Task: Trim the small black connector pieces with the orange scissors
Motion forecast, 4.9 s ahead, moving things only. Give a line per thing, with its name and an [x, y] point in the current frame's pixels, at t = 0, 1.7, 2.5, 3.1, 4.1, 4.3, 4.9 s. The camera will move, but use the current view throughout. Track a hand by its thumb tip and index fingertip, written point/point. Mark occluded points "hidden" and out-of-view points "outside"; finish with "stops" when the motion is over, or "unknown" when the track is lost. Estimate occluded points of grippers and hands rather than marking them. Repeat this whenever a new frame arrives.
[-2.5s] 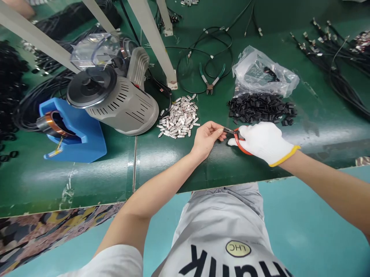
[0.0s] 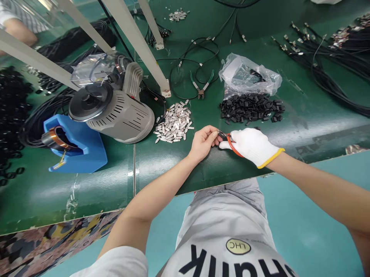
orange-handled scissors: [231, 141] [236, 133] [236, 136] [237, 136] [232, 138] stops
left hand: [221, 130]/[220, 134] [200, 87]/[203, 88] [225, 133]/[224, 135] [225, 131]/[223, 141] [219, 129]/[215, 139] [219, 130]/[216, 140] [217, 132]/[215, 140]
right hand: [221, 143]/[236, 142] [227, 136]/[230, 134] [228, 137]/[230, 135] [227, 137]/[228, 133] [226, 145]/[240, 136] [229, 143]/[242, 136] [230, 142]/[245, 138]

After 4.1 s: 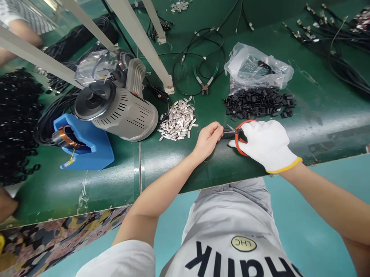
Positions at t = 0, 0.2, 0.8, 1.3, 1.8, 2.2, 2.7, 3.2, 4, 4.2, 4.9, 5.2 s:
orange-handled scissors: [239, 135] [239, 135] [240, 135] [241, 136] [243, 136] [241, 135] [239, 136] [240, 135] [246, 141] [251, 141] [245, 135] [243, 136]
left hand: [224, 126]/[221, 137] [225, 127]/[221, 138] [222, 129]/[220, 138] [221, 129]/[219, 137] [222, 128]/[219, 136] [225, 128]/[227, 136] [224, 129]/[225, 137] [225, 130]/[224, 139] [224, 131]/[221, 141] [226, 132]/[223, 142] [226, 133]/[221, 142] [227, 136]/[221, 144]
right hand: [232, 143]/[247, 134] [235, 141]/[249, 133] [236, 139]/[252, 135] [237, 140]/[254, 134] [238, 139]/[255, 137] [239, 137]/[255, 137] [236, 137]/[251, 135] [236, 138]/[251, 137] [232, 148]/[244, 155] [235, 145]/[248, 159] [243, 142]/[258, 134] [243, 142]/[259, 136]

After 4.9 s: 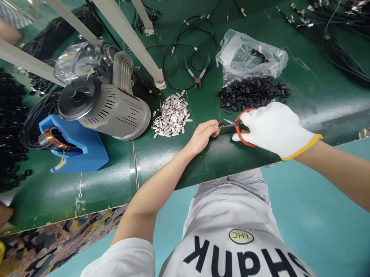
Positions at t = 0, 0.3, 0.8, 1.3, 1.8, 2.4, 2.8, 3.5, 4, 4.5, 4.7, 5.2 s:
orange-handled scissors: [239, 127] [238, 128] [239, 132] [251, 131] [257, 108] [266, 110] [318, 94] [305, 97] [306, 97] [303, 97] stops
small black connector piece: [221, 126] [222, 129] [224, 132] [231, 124] hidden hidden hidden hidden hidden hidden hidden hidden
left hand: [220, 126]/[216, 136] [221, 129]/[215, 138] [223, 132]/[216, 141] [221, 130]/[220, 136] [192, 112]/[192, 119] [245, 107]/[246, 104] [247, 54]/[253, 55] [244, 68]/[248, 68] [241, 44]/[244, 41] unknown
right hand: [237, 135]/[253, 126] [237, 134]/[253, 128] [234, 139]/[254, 133] [235, 136]/[252, 145] [251, 116]/[271, 107] [266, 112]/[280, 107] [309, 84]/[301, 90] [298, 89]/[291, 93] [297, 89]/[292, 94] [295, 90]/[289, 94] [294, 90]/[288, 95] [292, 95]/[289, 94]

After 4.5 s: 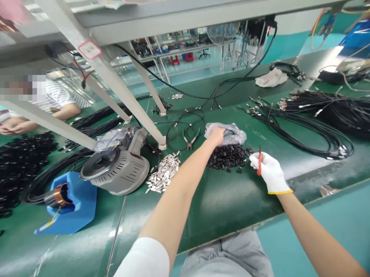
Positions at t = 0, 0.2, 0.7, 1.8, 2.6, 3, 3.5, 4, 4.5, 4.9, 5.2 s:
orange-handled scissors: [260, 162] [259, 162] [260, 162] [220, 185] [214, 188] [213, 189] [214, 189] [214, 190] stops
right hand: [251, 158]/[252, 159] [252, 158]/[251, 159] [251, 160]/[252, 158] [215, 188]/[218, 182] [209, 194]/[220, 185] [208, 193]/[221, 186] [208, 192]/[223, 186] [206, 194]/[223, 188] [203, 194]/[221, 189] [204, 196]/[220, 191] [202, 197]/[220, 192]

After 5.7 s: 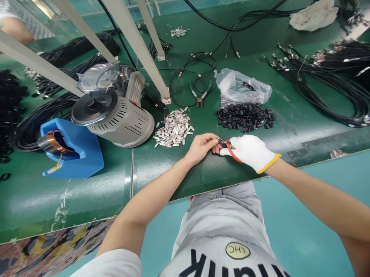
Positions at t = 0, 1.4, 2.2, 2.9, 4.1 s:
right hand: [220, 150]/[236, 148] [233, 143]/[233, 141] [231, 154]/[242, 147] [230, 154]/[243, 147] [226, 156]/[242, 155]

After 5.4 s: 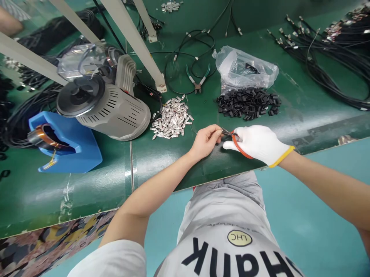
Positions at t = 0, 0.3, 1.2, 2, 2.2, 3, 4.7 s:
orange-handled scissors: [236, 141] [235, 142] [235, 140] [236, 141] [237, 141] [237, 141] [244, 131]
left hand: [225, 131]/[224, 137] [224, 130]/[224, 137] [225, 130]/[224, 136] [227, 131]/[225, 137] [227, 131]/[225, 137] [228, 131]/[226, 137] [157, 86]/[155, 85]
right hand: [225, 144]/[241, 141] [226, 145]/[241, 142] [226, 142]/[240, 141] [225, 143]/[243, 144] [226, 144]/[243, 145] [224, 143]/[242, 143] [231, 130]/[235, 129]

